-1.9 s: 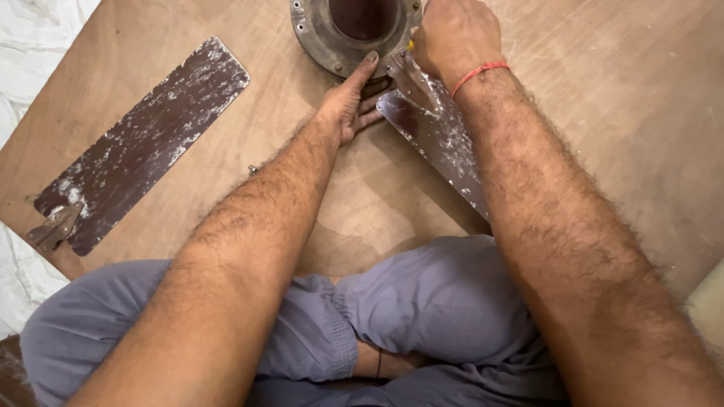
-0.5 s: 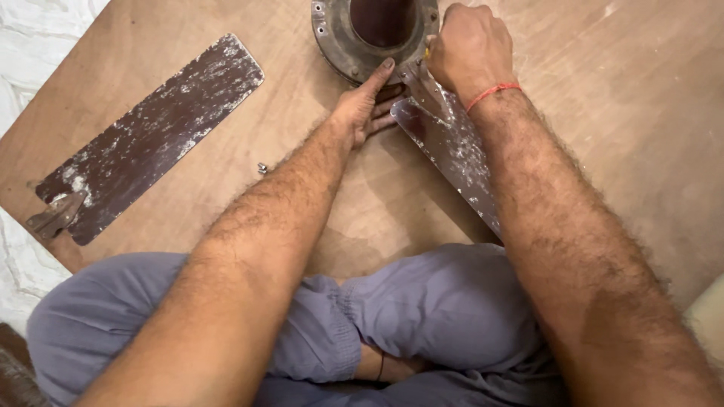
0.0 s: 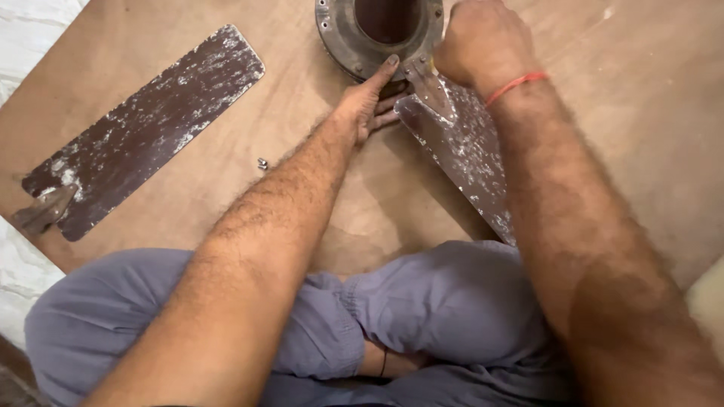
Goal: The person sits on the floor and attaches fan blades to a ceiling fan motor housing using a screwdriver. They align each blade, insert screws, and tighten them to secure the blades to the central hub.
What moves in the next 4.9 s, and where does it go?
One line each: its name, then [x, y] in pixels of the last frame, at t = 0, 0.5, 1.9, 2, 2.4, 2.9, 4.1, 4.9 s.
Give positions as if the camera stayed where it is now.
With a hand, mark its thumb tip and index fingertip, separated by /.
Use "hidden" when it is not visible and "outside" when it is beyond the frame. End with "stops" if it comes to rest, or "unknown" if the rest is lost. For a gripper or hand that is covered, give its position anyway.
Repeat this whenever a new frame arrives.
ceiling fan motor with downrod and two blades: [382, 25] [371, 18] [391, 15] [385, 9] [391, 0] [385, 1] outside outside
brown paint-flecked fan blade: [145, 133] [145, 133] [145, 133] [145, 133] [145, 133] [145, 133] [146, 113] [160, 118]
left hand: [394, 61]/[401, 77] [391, 60]/[403, 76] [334, 29]/[343, 40] [335, 36]/[344, 43] [382, 52]/[378, 52] [406, 54]/[404, 55] [171, 155]/[126, 80] [161, 117]/[129, 92]
right hand: [438, 46]/[458, 40] [392, 184]/[405, 192] [381, 193]/[385, 193] [380, 193]/[383, 195] [379, 192]/[381, 191] [379, 190]/[380, 186] [369, 192]/[380, 190] [378, 191]/[386, 192]

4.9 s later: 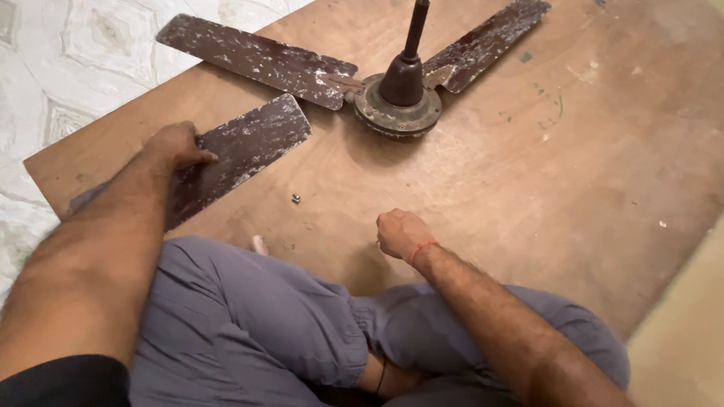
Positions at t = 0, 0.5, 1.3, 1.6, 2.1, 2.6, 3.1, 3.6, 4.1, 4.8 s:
brown paint-flecked fan blade: [206, 163] [232, 152] [376, 170] [416, 188] [467, 194] [467, 197] [466, 188] [462, 183] [456, 188] [453, 190]
yellow screwdriver: hidden hidden [464, 157] [502, 170] [526, 179] [466, 170] [463, 167] [459, 173] [450, 183] [444, 185]
left hand: [212, 161]/[192, 139] [221, 124]/[224, 114] [409, 150]/[431, 154] [449, 174]/[457, 162] [369, 129]/[367, 130] [404, 141]/[409, 143] [372, 110]/[377, 122] [390, 126]/[389, 127] [395, 134]/[391, 131] [397, 135]/[392, 129]
right hand: [383, 235]/[389, 237] [388, 239]/[389, 238] [450, 178]/[465, 167] [485, 185]/[498, 185] [511, 199]/[516, 199] [442, 212]/[477, 165] [442, 203]/[470, 172] [438, 204]/[467, 178] [432, 212]/[461, 182] [429, 217]/[460, 186]

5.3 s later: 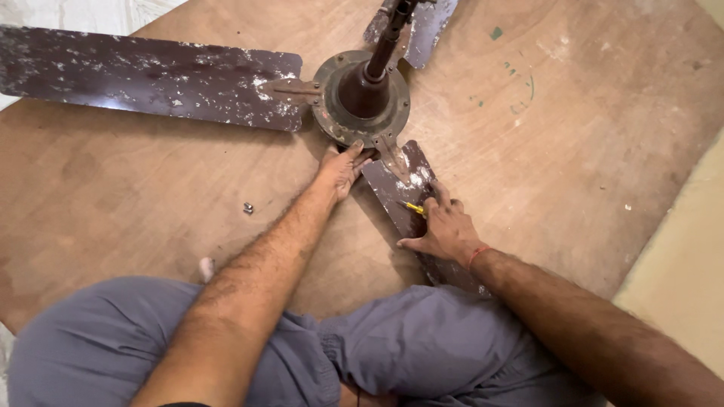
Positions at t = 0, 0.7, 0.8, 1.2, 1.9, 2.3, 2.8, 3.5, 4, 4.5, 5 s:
yellow screwdriver: [415, 208] [411, 216] [412, 214] [417, 218] [416, 216] [416, 215] [413, 215] [412, 208] [458, 167] [463, 182] [463, 182]
small metal screw: [248, 207] [248, 207] [248, 207] [251, 208] [333, 192] [330, 171] [367, 154] [385, 140] [384, 145] stops
small metal screw: [249, 211] [249, 211] [249, 211] [254, 211] [335, 200] [333, 202] hidden hidden hidden hidden hidden
left hand: [360, 144]/[354, 137] [269, 189]/[253, 184] [252, 206]/[236, 200] [254, 214]/[237, 206] [338, 200]/[335, 196] [337, 181]/[333, 170] [366, 156]/[370, 160] [379, 151]/[388, 141] [383, 149]/[388, 141] [384, 150]/[388, 138] [382, 154]/[380, 126]
right hand: [402, 246]/[433, 207] [400, 251]/[428, 211] [400, 251]/[429, 211] [405, 255]/[434, 211] [404, 253]/[433, 211] [403, 253]/[435, 209] [398, 253]/[430, 206] [402, 249]/[431, 207] [457, 177]/[469, 177] [397, 154]/[397, 154] [390, 146]/[387, 146]

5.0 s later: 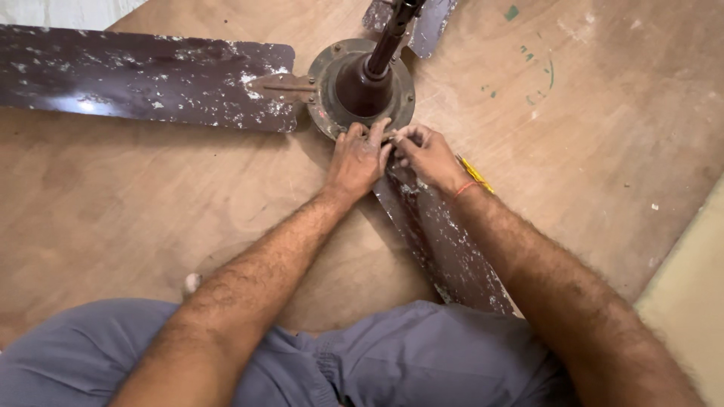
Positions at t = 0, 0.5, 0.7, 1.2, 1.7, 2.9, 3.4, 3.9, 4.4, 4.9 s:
left hand: [389, 148]/[386, 117] [391, 155]/[387, 116] [390, 155]/[385, 116] [391, 155]/[388, 120] [387, 156]/[393, 115] [369, 190]/[384, 152] [372, 193]/[382, 150] stops
right hand: [397, 138]/[395, 138] [403, 130]/[400, 129] [402, 133]/[401, 132] [407, 135]/[406, 128] [403, 135]/[406, 127] [400, 132]/[402, 132] [395, 131]/[403, 131] [393, 127]/[405, 141] [400, 137]/[402, 125] [393, 136]/[407, 138]

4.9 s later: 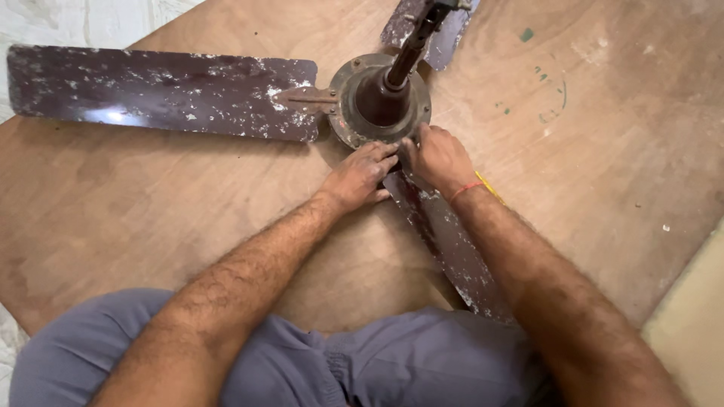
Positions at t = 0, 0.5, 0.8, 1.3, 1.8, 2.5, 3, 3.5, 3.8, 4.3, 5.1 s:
small metal screw: hidden hidden hidden [350, 211] [406, 184] [399, 149] [396, 148] [394, 144] [390, 143] hidden hidden
left hand: [385, 197]/[393, 157] [385, 196]/[394, 156] [383, 193]/[396, 155] [381, 189]/[397, 160] [381, 190]/[395, 158] [383, 188]/[394, 154] [383, 187]/[388, 160] [384, 187]/[388, 159] [384, 186]/[386, 160] stops
right hand: [406, 141]/[420, 144] [413, 145]/[417, 143] [403, 157]/[419, 165] [360, 237]/[347, 215] [398, 200]/[404, 193] [406, 152]/[402, 144] [405, 144]/[407, 147] [399, 143]/[403, 139] [394, 140]/[409, 150] [407, 144]/[407, 140] [410, 142]/[413, 140]

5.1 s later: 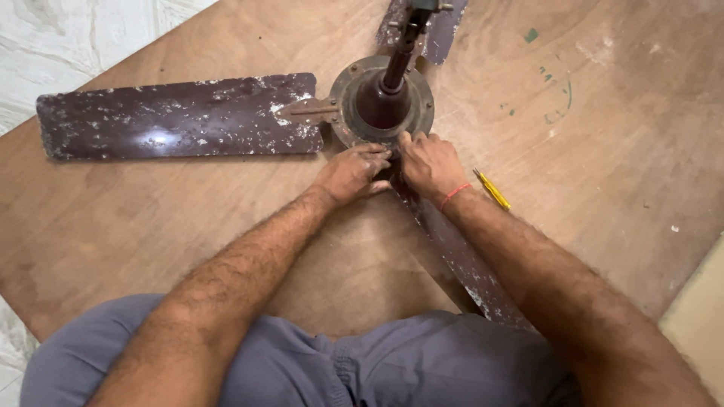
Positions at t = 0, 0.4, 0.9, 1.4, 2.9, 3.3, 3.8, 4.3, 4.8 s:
brown paint-flecked fan blade: [462, 249] [461, 248] [467, 240] [467, 242] [443, 235] [440, 231] [436, 228] stops
yellow screwdriver: [492, 190] [492, 190] [488, 184] [494, 165] [410, 141] [406, 141] [404, 143] [402, 144] hidden
left hand: [386, 187]/[386, 163] [386, 187]/[386, 163] [383, 173]/[386, 163] [372, 179]/[387, 162] [387, 211]/[388, 173] stops
right hand: [410, 148]/[412, 145] [405, 145]/[414, 150] [486, 194]/[504, 190] [503, 180]/[516, 177] [423, 134]/[418, 117] [425, 132]/[414, 116] [407, 128]/[425, 128] [404, 128]/[423, 132] [402, 135]/[417, 126]

